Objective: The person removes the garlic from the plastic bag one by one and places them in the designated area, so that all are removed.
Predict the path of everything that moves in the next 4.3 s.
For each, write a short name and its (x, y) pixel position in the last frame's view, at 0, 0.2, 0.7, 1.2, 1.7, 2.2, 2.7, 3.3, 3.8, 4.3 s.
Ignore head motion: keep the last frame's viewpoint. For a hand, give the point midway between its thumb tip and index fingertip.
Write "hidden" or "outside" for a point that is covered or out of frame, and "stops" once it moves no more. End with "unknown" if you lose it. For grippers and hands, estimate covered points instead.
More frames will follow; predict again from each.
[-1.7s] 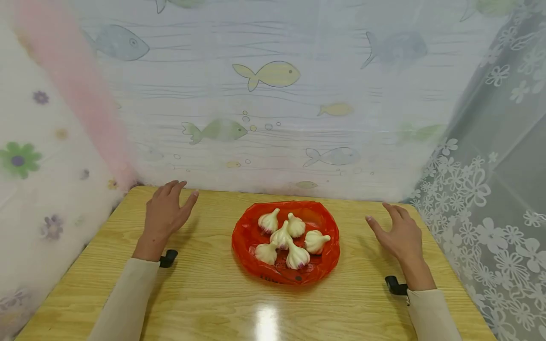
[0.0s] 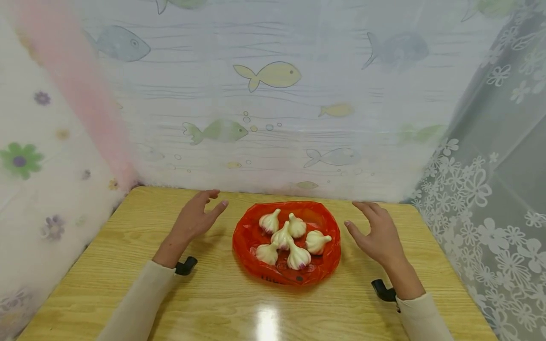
left hand: (221, 197) (223, 198) (231, 202) (240, 209) (247, 213) (247, 220) stops
right hand: (347, 213) (342, 214) (327, 221) (312, 230) (309, 233) (309, 238) (308, 245) (307, 246) (307, 244) (307, 237)

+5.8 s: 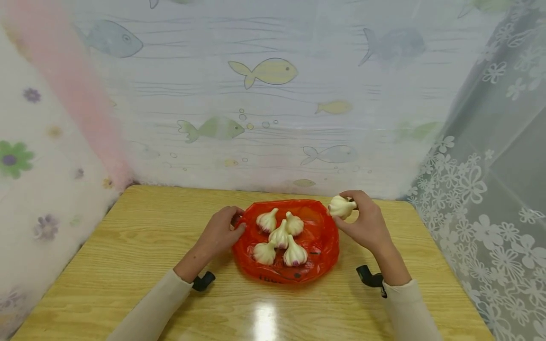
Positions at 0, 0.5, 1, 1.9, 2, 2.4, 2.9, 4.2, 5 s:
white garlic bulb: (340, 207) (348, 207) (350, 212) (350, 220) stops
right hand: (336, 207) (343, 206) (346, 211) (346, 221) (346, 220) (346, 222) (348, 214) (348, 201) (321, 213)

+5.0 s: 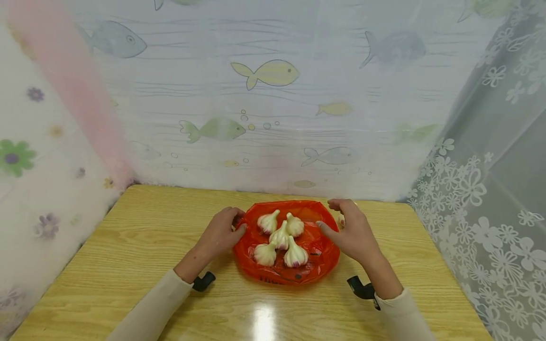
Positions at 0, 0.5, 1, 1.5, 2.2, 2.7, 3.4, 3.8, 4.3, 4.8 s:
white garlic bulb: (295, 254) (295, 254) (295, 254) (294, 254) (295, 255) (297, 251) (304, 240) (313, 230) (324, 222) (339, 214)
right hand: (321, 214) (304, 227) (293, 244) (289, 252) (289, 255) (292, 253) (299, 240) (307, 232) (321, 223) (335, 214)

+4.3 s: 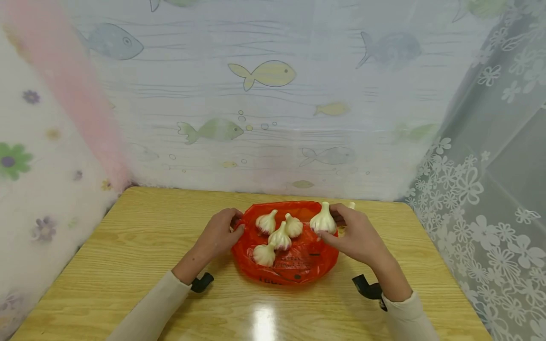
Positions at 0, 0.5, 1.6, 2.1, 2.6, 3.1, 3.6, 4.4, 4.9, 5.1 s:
white garlic bulb: (322, 222) (337, 214) (357, 208) (365, 206) (370, 208) (372, 212) (372, 216) stops
right hand: (319, 223) (333, 214) (353, 206) (361, 205) (365, 205) (368, 208) (370, 212) stops

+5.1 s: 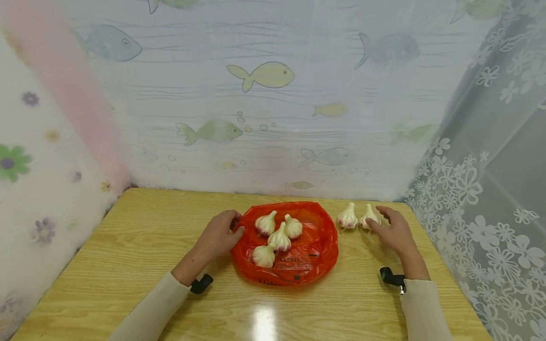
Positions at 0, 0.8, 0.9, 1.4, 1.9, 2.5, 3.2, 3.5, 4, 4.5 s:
right hand: (369, 213) (364, 203) (361, 203) (340, 206) (323, 211) (301, 223) (279, 240) (271, 246) (263, 257) (259, 265)

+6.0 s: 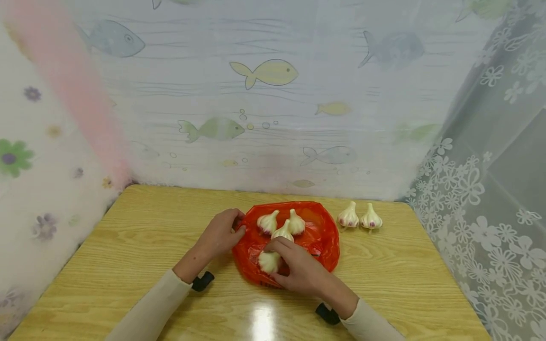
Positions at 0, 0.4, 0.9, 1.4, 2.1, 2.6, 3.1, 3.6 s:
white garlic bulb: (270, 261) (274, 253) (283, 242) (296, 233) (316, 220) (327, 214) (342, 210) (353, 209)
right hand: (265, 264) (269, 257) (280, 244) (292, 234) (313, 223) (326, 219) (340, 214) (351, 211)

